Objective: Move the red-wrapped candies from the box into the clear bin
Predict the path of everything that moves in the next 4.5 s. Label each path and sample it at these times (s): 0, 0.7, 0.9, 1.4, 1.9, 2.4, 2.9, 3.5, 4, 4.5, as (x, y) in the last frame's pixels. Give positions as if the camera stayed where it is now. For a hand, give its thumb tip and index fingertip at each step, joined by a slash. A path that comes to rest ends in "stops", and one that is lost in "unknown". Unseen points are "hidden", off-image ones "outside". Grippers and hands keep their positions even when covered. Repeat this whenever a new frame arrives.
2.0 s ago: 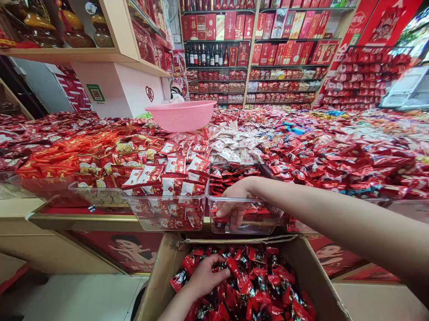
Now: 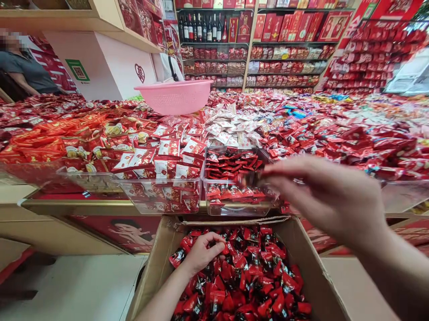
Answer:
red and black wrapped candy: (251, 178) (221, 198) (220, 198) (220, 198) hidden hidden hidden hidden hidden hidden
red and black wrapped candy: hidden (215, 251) (217, 253) (217, 253) (234, 253) (232, 238) (263, 197) (234, 192) (233, 196) (233, 197)
left hand: (224, 244)/(225, 244) (226, 256)/(227, 250) (227, 260)/(229, 253) (226, 261)/(228, 252) (231, 261)/(229, 246) (226, 246)/(221, 242) (221, 241)/(223, 240) (225, 259)/(225, 257) (219, 264)/(223, 256) (218, 274)/(219, 263)
right hand: (264, 190)/(254, 183) (213, 204)/(214, 198) (210, 206)/(213, 203) (209, 197)/(213, 194) (242, 268)/(246, 259) (240, 236)/(239, 240) (276, 205)/(270, 195) (235, 203)/(236, 199) stops

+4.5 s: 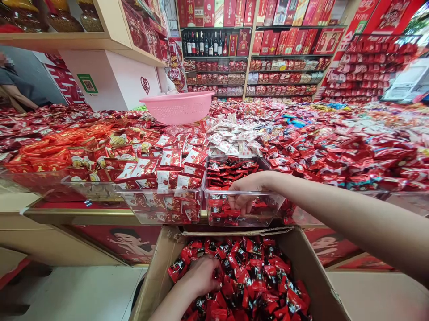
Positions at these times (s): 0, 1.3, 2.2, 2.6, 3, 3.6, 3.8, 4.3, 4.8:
red and black wrapped candy: hidden (215, 264) (225, 261) (227, 262) (233, 248) (233, 260) (236, 264) (232, 186) (231, 204)
left hand: (220, 289)/(221, 276) (218, 248)/(218, 252) (226, 274)/(224, 253) (233, 276)/(230, 252) (237, 267)/(237, 259) (232, 268)/(229, 266) (232, 270)/(230, 265) (228, 263)/(227, 260) (228, 265)/(227, 262)
right hand: (238, 214)/(238, 210) (227, 208)/(230, 203) (223, 190)/(227, 189) (240, 262)/(241, 261) (243, 251)/(244, 260) (239, 272)/(233, 259) (245, 270)/(240, 267) (235, 195)/(237, 193) (230, 212)/(229, 206)

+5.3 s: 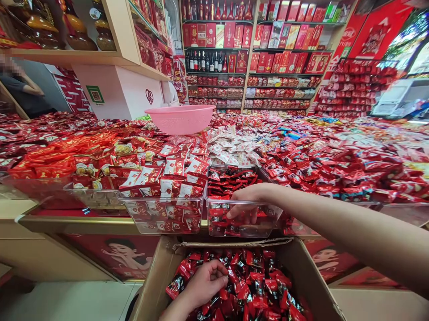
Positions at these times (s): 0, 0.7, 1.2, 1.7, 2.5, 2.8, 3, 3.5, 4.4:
red and black wrapped candy: hidden (219, 276) (233, 277) (237, 263) (244, 264) (255, 187) (245, 196) (243, 213) hidden
red and black wrapped candy: hidden hidden hidden hidden hidden hidden hidden (218, 287) (248, 256)
left hand: (228, 280)/(228, 275) (223, 280)/(227, 275) (235, 289)/(230, 270) (235, 277)/(231, 267) (226, 270)/(228, 272) (219, 294)/(221, 284) (218, 303)/(223, 289) (221, 299)/(223, 295) (255, 263)/(249, 249)
right hand: (230, 222)/(239, 221) (228, 212)/(231, 211) (237, 286)/(237, 276) (245, 260)/(245, 264) (257, 272)/(247, 265) (262, 189)/(254, 187) (249, 208)/(248, 206) (237, 215)/(245, 220) (237, 220)/(239, 219)

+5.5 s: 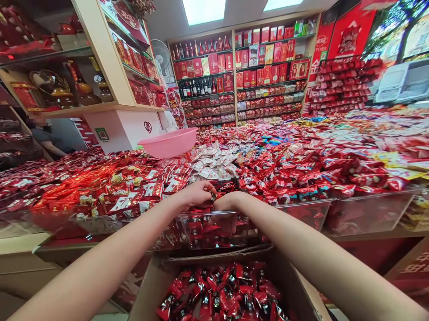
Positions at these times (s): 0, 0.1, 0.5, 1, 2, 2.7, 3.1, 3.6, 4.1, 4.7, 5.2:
red and black wrapped candy: (212, 198) (211, 200) (209, 206) (211, 222) (212, 229) hidden hidden hidden hidden hidden hidden
left hand: (209, 199)/(217, 194) (209, 202)/(213, 198) (204, 208)/(213, 208) (212, 219)/(219, 220) (212, 233)/(218, 228) (211, 230)/(224, 226) outside outside/(202, 293) outside/(218, 320) (227, 296)/(228, 269) (223, 294)/(226, 290)
right hand: (208, 228)/(216, 231) (207, 228)/(215, 231) (205, 221)/(211, 229) (214, 220)/(214, 227) (218, 231)/(221, 230) unknown

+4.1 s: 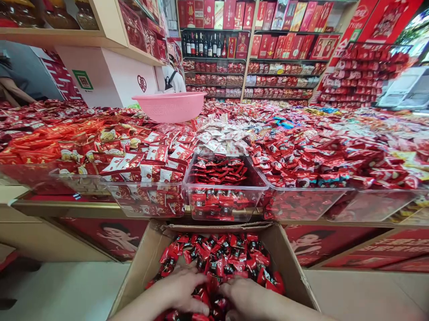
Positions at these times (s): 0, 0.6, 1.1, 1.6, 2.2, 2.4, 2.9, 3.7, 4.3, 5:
red and black wrapped candy: hidden (223, 246) (220, 250) (242, 179) (238, 201) (238, 195) hidden hidden hidden hidden
red and black wrapped candy: hidden hidden hidden hidden hidden (221, 270) (215, 175) (227, 171) (232, 178) (231, 180)
left hand: (204, 310)/(210, 278) (226, 262)/(226, 238) (221, 259)/(223, 256) (207, 272)/(218, 252) (212, 277)/(220, 257) (221, 284)/(228, 267) (212, 180)/(216, 159) (225, 182)/(231, 169) (229, 188)/(241, 182) (229, 199)/(242, 188)
right hand: outside/(222, 292) (228, 248)/(226, 247) (226, 252)/(224, 251) (246, 177)/(242, 175) (230, 202)/(235, 200) (231, 199)/(235, 197) (227, 201)/(232, 202) (232, 195)/(231, 194) (241, 186)/(238, 187) (244, 183)/(240, 183)

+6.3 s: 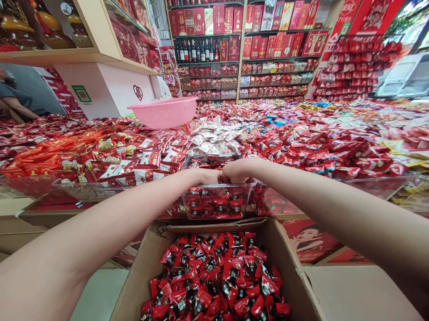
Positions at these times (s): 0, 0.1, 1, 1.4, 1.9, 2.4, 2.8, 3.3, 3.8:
red and black wrapped candy: hidden hidden hidden hidden hidden (206, 249) (205, 257) (195, 247) (197, 250)
red and black wrapped candy: hidden hidden hidden hidden (236, 252) (227, 251) (220, 249) (221, 245) (219, 255)
left hand: (221, 195)/(233, 189) (221, 195)/(232, 189) (221, 162)/(233, 155) (196, 289)/(207, 287) (210, 281)/(210, 243) (212, 251)/(210, 250) (218, 262)/(215, 252) (210, 249)/(207, 243) (210, 250)/(206, 246)

